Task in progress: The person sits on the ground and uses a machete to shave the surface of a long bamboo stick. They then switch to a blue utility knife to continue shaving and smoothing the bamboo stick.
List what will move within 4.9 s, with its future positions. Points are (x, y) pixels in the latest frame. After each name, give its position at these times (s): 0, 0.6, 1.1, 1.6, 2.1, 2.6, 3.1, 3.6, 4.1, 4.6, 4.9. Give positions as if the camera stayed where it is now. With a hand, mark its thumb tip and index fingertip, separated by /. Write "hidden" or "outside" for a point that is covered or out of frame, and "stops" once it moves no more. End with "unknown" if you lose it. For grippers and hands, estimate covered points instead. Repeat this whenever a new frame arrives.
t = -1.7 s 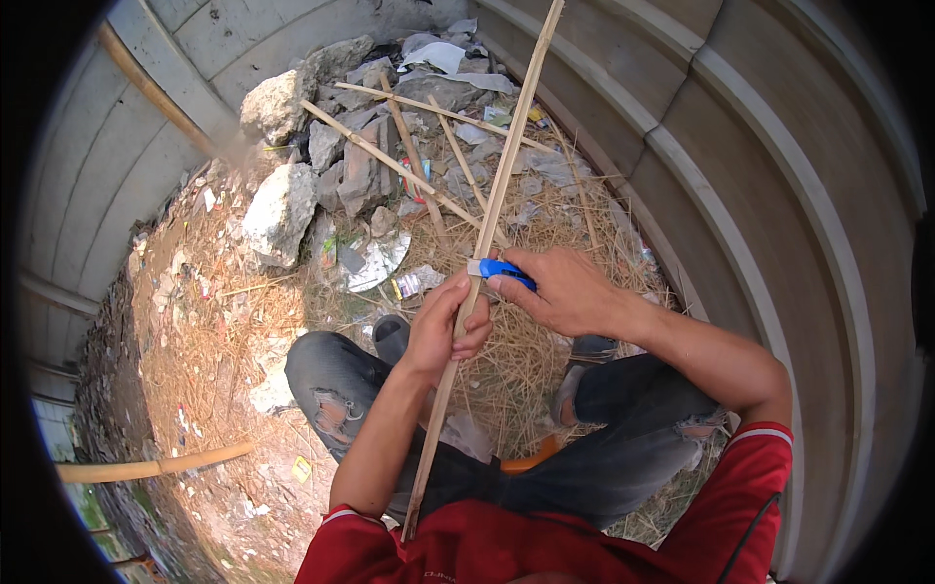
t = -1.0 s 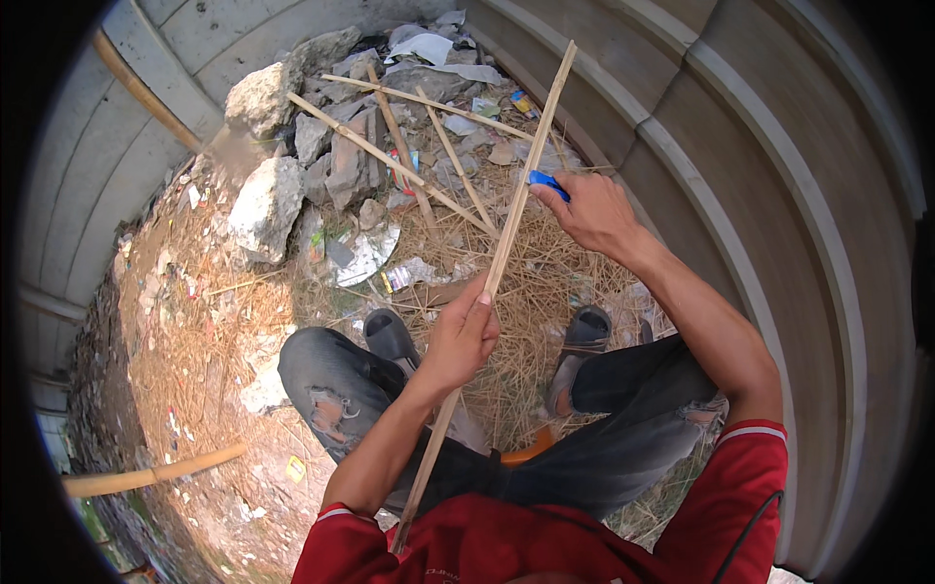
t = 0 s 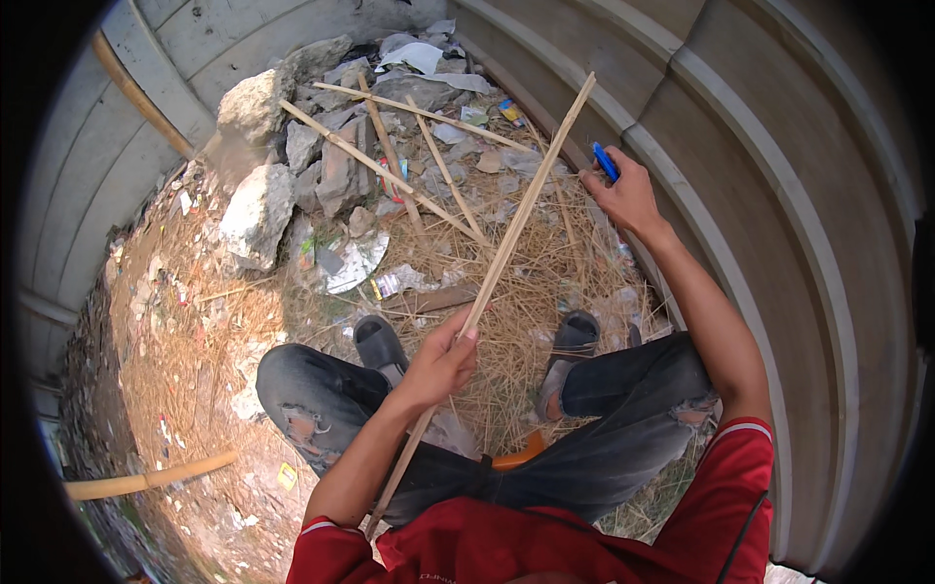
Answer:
long bamboo strip: (484, 296) (511, 320) (516, 333) (476, 307) (457, 288) (456, 290) (482, 299) (484, 301) (486, 305) (506, 306) (502, 303)
blue utility knife: (606, 164) (633, 165) (668, 169) (659, 189) (520, 255) (481, 307) (549, 214) (572, 172) (581, 160) (612, 161) (611, 158)
left hand: (477, 331)/(489, 306) (499, 358)/(508, 328) (509, 364)/(517, 335) (472, 339)/(469, 319) (455, 308)/(467, 289) (455, 318)/(459, 288) (477, 337)/(475, 309) (474, 344)/(475, 314) (476, 356)/(473, 323) (487, 359)/(495, 328) (476, 358)/(496, 336)
right hand: (581, 175)/(602, 169) (608, 168)/(609, 162) (653, 152)/(648, 155) (642, 167)/(641, 180) (509, 267)/(528, 265) (477, 319)/(492, 312) (535, 225)/(561, 240) (554, 178)/(574, 203) (569, 161)/(587, 184) (603, 165)/(623, 174) (600, 165)/(621, 170)

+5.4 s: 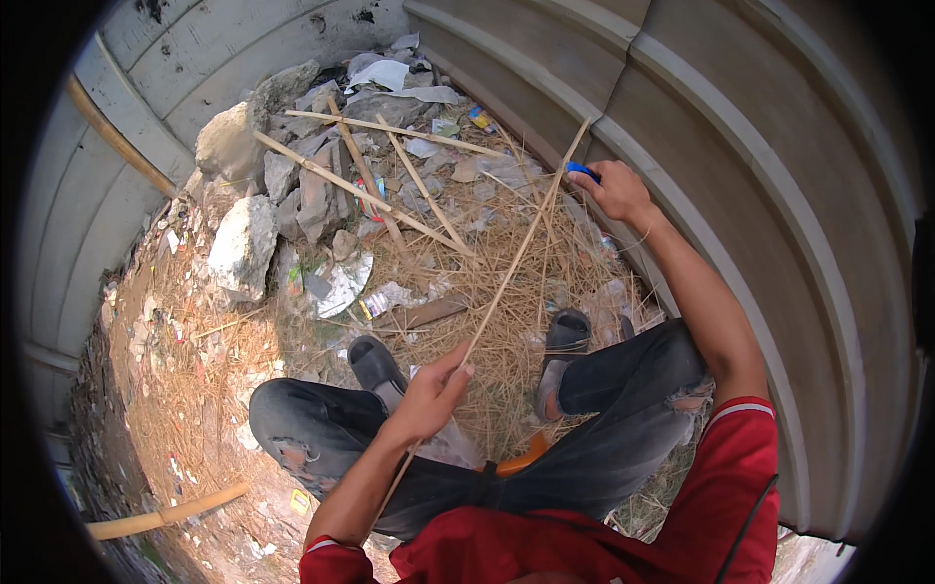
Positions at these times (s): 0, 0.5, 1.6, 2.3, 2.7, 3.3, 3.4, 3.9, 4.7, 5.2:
long bamboo strip: (488, 318) (481, 309) (495, 325) (479, 320) (469, 299) (452, 290) (443, 287) (435, 295) (442, 309) (481, 324)
blue utility knife: (583, 171) (580, 158) (596, 178) (649, 154) (582, 164) (488, 234) (477, 264) (457, 304) (465, 293) (574, 169)
left hand: (472, 373)/(474, 338) (456, 368)/(475, 345) (465, 379)/(482, 358) (455, 365)/(473, 347) (440, 338)/(471, 328) (429, 324)/(462, 310) (424, 316)/(457, 300) (417, 315)/(448, 306) (429, 331)/(455, 316) (458, 359)/(483, 347)
right hand: (572, 175)/(591, 183) (568, 164)/(589, 168) (582, 189)/(580, 181) (631, 155)/(640, 154) (555, 172)/(560, 174) (468, 249)/(499, 245) (466, 277)/(493, 276) (451, 319)/(465, 300) (457, 307)/(477, 296) (563, 168)/(578, 184)

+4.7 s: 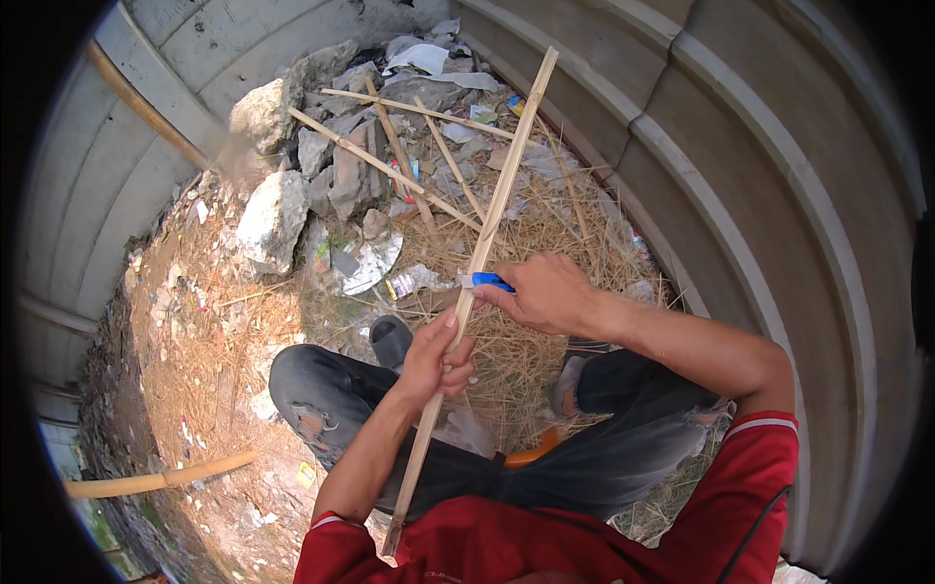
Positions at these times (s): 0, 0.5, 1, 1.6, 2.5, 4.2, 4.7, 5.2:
long bamboo strip: (467, 295) (506, 313) (509, 302) (511, 311) (460, 295) (137, 276) (470, 284) (504, 271)
blue utility knife: (492, 280) (610, 163) (611, 162) (611, 162) (569, 217) (537, 223) (541, 218) (556, 178)
left hand: (453, 316)/(480, 302) (480, 346)/(506, 336) (474, 345)/(501, 334) (480, 352)/(498, 336) (465, 331)/(484, 320) unknown
right hand: (483, 294)/(504, 284) (598, 161)/(613, 178) (600, 163)/(615, 170) (602, 169)/(626, 170) (554, 238)/(600, 228) (526, 252)/(544, 236) (496, 221)/(500, 235) (522, 177)/(527, 197)

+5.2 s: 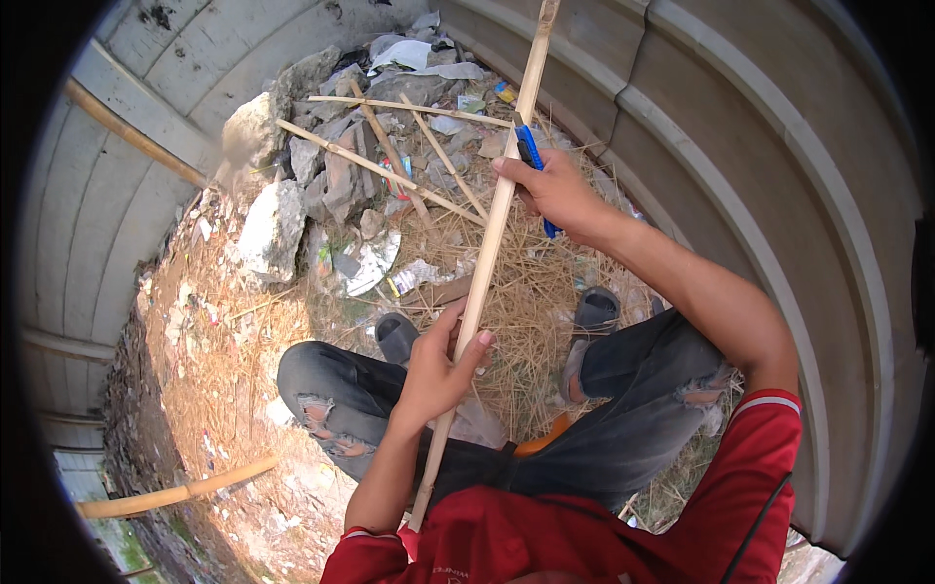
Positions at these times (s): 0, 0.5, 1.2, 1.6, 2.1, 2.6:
long bamboo strip: (486, 260) (451, 262) (480, 284) (450, 275) (471, 279) (481, 293)
blue utility knife: (533, 161) (480, 275) (538, 184) (481, 268) (518, 212) (545, 151)
left hand: (485, 333)/(472, 297) (448, 296)/(457, 270) (472, 339)/(475, 308) (459, 316)/(452, 287) (459, 325)/(474, 301) (460, 339)/(482, 322)
right hand: (497, 163)/(505, 183) (474, 292)/(495, 282) (523, 194)/(554, 209) (480, 277)/(504, 270) (504, 224)/(533, 230) (527, 157)/(561, 176)

